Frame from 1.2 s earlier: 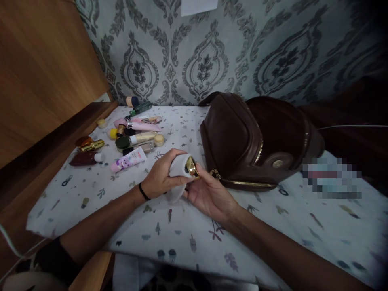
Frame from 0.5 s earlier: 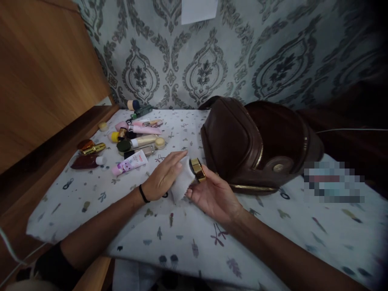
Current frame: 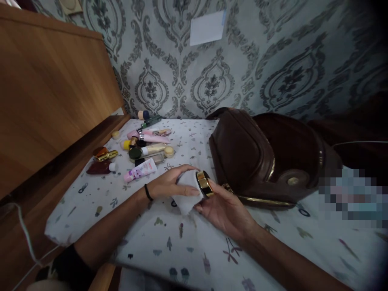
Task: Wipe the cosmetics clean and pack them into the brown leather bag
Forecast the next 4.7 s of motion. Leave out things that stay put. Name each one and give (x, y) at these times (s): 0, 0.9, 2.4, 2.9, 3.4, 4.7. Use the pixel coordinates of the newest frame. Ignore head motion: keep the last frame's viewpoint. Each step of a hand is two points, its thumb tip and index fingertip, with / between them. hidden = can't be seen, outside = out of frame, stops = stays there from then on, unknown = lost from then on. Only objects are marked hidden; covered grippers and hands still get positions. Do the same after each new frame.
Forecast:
white wet wipe: (187, 192) (189, 190) (196, 194) (193, 191) (191, 188) hidden
left hand: (203, 194)/(202, 174) (204, 203)/(200, 171) (205, 187)/(200, 178) (206, 193)/(199, 176) (209, 212)/(203, 167) unknown
right hand: (207, 180)/(196, 178) (208, 181)/(196, 182) (212, 178)/(199, 178) (212, 178)/(196, 177) (210, 170)/(194, 177) (211, 178)/(200, 176)

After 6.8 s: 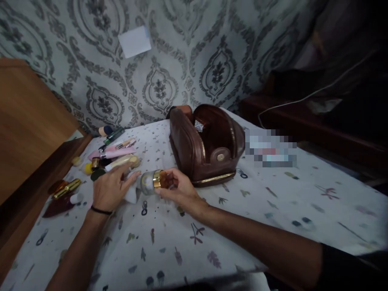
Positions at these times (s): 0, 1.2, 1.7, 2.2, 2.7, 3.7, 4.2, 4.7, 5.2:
white wet wipe: (130, 189) (133, 198) stops
glass jar with gold lid: (152, 182) (216, 123) hidden hidden hidden hidden hidden hidden hidden
left hand: (135, 171)/(131, 164) (215, 136)/(216, 119) (212, 150)/(212, 135) (205, 146)/(204, 146) (200, 146)/(203, 149) (201, 143)/(203, 141) (204, 151)/(204, 142) (206, 148)/(210, 144) (216, 136)/(218, 132)
right hand: (154, 190)/(160, 177) (155, 183)/(157, 187) (154, 189)/(158, 192) (154, 188)/(156, 192) (155, 187)/(156, 192) (155, 187)/(158, 191) (152, 189)/(156, 193) stops

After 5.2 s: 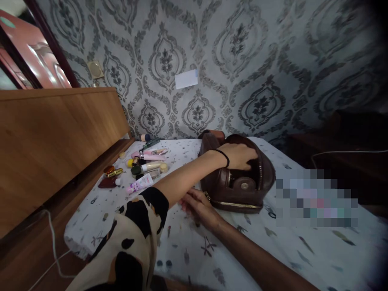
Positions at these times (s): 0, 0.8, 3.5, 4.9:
pink jar with rose-gold rim: (136, 161) (136, 161) (145, 152) (185, 189)
left hand: (244, 166)/(248, 162) (146, 168)/(145, 163) (150, 147)/(145, 147) (163, 188)/(160, 189)
right hand: (178, 192)/(178, 198) (176, 192)/(176, 198) (177, 193)/(178, 199) (192, 179)/(180, 183)

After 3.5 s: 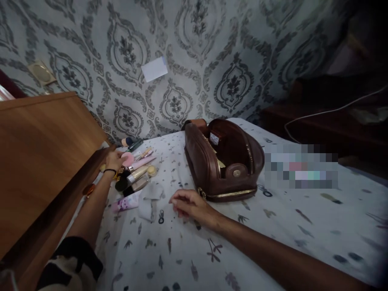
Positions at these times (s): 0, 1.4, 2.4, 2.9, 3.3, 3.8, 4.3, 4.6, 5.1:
white wet wipe: (150, 204) (150, 200) (166, 191) (172, 198) (169, 201) (165, 194) (165, 191) (165, 192) (168, 195)
pink jar with rose-gold rim: (127, 159) (172, 191) (165, 200) (171, 201) (175, 195) (174, 197) (170, 200) (167, 204) (164, 208)
left hand: (131, 153)/(126, 154) (154, 196)/(151, 198) (164, 192)/(168, 187) (166, 201)/(178, 196) (165, 203)/(172, 215) (155, 195)/(164, 202) (157, 191)/(167, 187) (158, 192)/(170, 187) (159, 196)/(175, 195)
right hand: (168, 201)/(172, 205) (183, 179)/(170, 187) (171, 189)/(169, 190) (181, 180)/(169, 202) (185, 177)/(175, 203) (183, 177)/(174, 203) (178, 180)/(165, 199) (176, 183)/(164, 198) (177, 182)/(175, 218)

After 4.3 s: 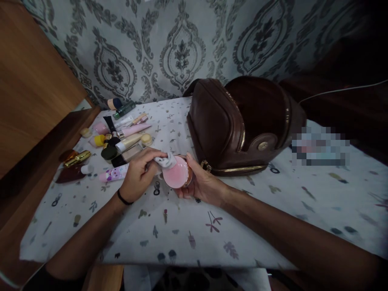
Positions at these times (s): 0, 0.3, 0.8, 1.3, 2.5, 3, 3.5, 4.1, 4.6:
white wet wipe: (166, 162) (167, 163) (172, 167) (186, 169) (175, 163) (169, 166) (171, 170) (170, 171) (167, 175)
pink jar with rose-gold rim: (178, 173) (176, 179) (175, 185) hidden (188, 160) (185, 159) (184, 159) (179, 161) (175, 163)
left hand: (155, 162)/(168, 158) (157, 163)/(174, 158) (161, 168)/(183, 167) (178, 191)/(188, 196) (174, 173)/(174, 156) (174, 170)/(166, 162) (173, 174)/(173, 167) (182, 181)/(172, 151) (179, 178)/(172, 154)
right hand: (182, 150)/(165, 171) (184, 153)/(164, 170) (186, 152)/(178, 192) (191, 144)/(174, 173) (190, 145)/(179, 153) (191, 147)/(180, 154) (186, 152)/(179, 144) (178, 163)/(178, 141) (177, 163)/(167, 162)

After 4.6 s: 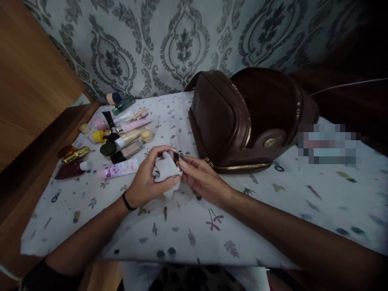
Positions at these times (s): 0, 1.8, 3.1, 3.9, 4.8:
white wet wipe: (167, 172) (154, 171) (174, 180) (169, 179) (169, 174)
pink jar with rose-gold rim: (176, 160) (167, 173) hidden (176, 167) (176, 165)
left hand: (180, 176)/(172, 150) (166, 159)/(164, 157) (185, 196)/(188, 153) (175, 174)/(175, 151) (181, 179)/(177, 149)
right hand: (178, 161)/(167, 159) (171, 185)/(173, 153) (168, 184)/(170, 152) (165, 191)/(169, 160) (167, 193)/(173, 149)

